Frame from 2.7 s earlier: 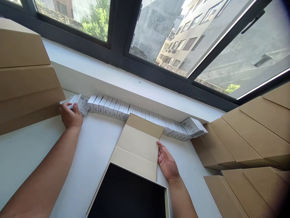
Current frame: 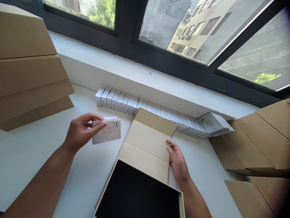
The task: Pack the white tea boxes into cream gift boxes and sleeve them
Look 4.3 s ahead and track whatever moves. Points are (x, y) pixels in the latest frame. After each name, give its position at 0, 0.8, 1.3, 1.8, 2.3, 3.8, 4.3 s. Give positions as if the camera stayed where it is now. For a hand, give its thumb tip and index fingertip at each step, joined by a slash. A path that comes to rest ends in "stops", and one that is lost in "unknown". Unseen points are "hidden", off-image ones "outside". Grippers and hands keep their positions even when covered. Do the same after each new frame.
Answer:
cream gift box with black lining: (141, 179) (141, 180) (144, 199) (152, 181) (148, 179) (141, 169) (141, 169)
pair of white tea boxes: (107, 130) (114, 124) (148, 159) (134, 209) (131, 212) (116, 197) (116, 197)
pair of white tea boxes: (102, 97) (102, 97) (102, 97) (102, 97) (102, 97) (97, 93) (97, 94)
left hand: (106, 124)/(102, 122) (112, 134)/(118, 113) (138, 185)/(154, 133) outside/(138, 193) outside/(136, 211) (99, 100)/(95, 92) (101, 97)/(92, 93)

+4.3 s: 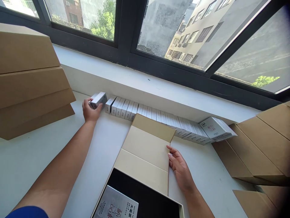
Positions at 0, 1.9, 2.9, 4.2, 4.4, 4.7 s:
cream gift box with black lining: (143, 179) (141, 212) stops
pair of white tea boxes: (98, 101) (178, 166) (177, 181) outside outside outside
left hand: (101, 104)/(93, 100) (181, 185)/(180, 175) (176, 162)/(171, 158) outside/(198, 193) outside outside
right hand: (169, 152)/(167, 146) (212, 163)/(201, 150) (186, 181)/(203, 181) outside outside/(209, 211) outside/(211, 204)

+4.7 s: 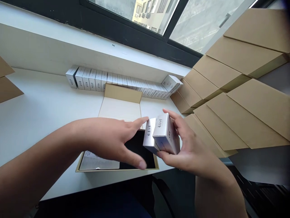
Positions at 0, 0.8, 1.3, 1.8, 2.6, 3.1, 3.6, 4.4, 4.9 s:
cream gift box with black lining: (123, 136) (121, 135) (122, 136) (118, 138) (122, 140) (125, 118) (119, 123) hidden hidden
pair of white tea boxes: (161, 134) (137, 149) (128, 155) (130, 157) (137, 153) hidden hidden hidden hidden
left hand: (147, 159)/(146, 135) (118, 181)/(121, 155) (112, 179)/(122, 147) (97, 158)/(101, 128) (96, 166)/(93, 121) outside/(70, 110) (103, 151)/(89, 112) unknown
right hand: (158, 152)/(162, 111) (144, 166)/(127, 134) (130, 169)/(123, 145) (125, 169)/(120, 137) (139, 95)/(144, 94) (179, 179)/(162, 121) (137, 132)/(136, 116) (124, 122)/(123, 112) (120, 129)/(120, 116)

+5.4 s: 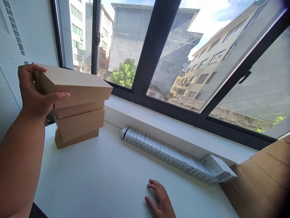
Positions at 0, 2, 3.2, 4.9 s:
cream gift box with black lining: (75, 87) (83, 158) stops
closed tan gift box: (79, 110) (76, 102) (76, 114) hidden
left hand: (73, 96)/(45, 68) (70, 114)/(52, 100) (56, 128)/(39, 112) unknown

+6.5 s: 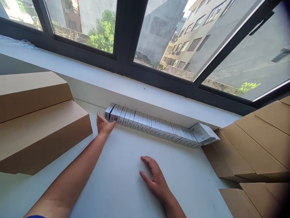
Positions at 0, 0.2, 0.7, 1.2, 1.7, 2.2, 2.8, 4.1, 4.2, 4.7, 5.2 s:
pair of white tea boxes: (111, 113) (111, 112) (104, 113) (105, 114) (138, 140) (150, 153) (149, 160) (156, 167) (155, 166) (155, 166) (153, 167)
left hand: (116, 120)/(99, 111) (114, 120)/(102, 109) (104, 114)/(93, 109) (103, 117)/(93, 111) (130, 144)/(124, 131) (148, 161)/(140, 143) (141, 148)/(137, 139) (157, 181)/(154, 154) (156, 179)/(151, 152) (156, 188)/(148, 147) (149, 169)/(146, 145)
right hand: (142, 171)/(141, 158) (142, 171)/(141, 158) (142, 171)/(140, 159) (142, 172)/(140, 161) (143, 171)/(145, 155) (160, 161)/(157, 156) (170, 160)/(167, 153) (167, 160)/(159, 157) (168, 160)/(160, 156) (166, 161)/(157, 158) (163, 160)/(159, 151)

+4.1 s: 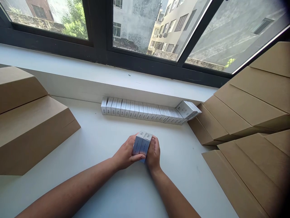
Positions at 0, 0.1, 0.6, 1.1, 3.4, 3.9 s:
pair of white tea boxes: (142, 145) (142, 145) (141, 145) (139, 146) (127, 136) (127, 136)
closed tan gift box: (267, 157) (267, 157) (267, 157) (267, 157) hidden (174, 177)
left hand: (145, 157)/(142, 136) (144, 156)/(139, 134) (145, 163)/(135, 131) (137, 149)/(134, 130) (143, 170)/(141, 141) (147, 162)/(138, 160)

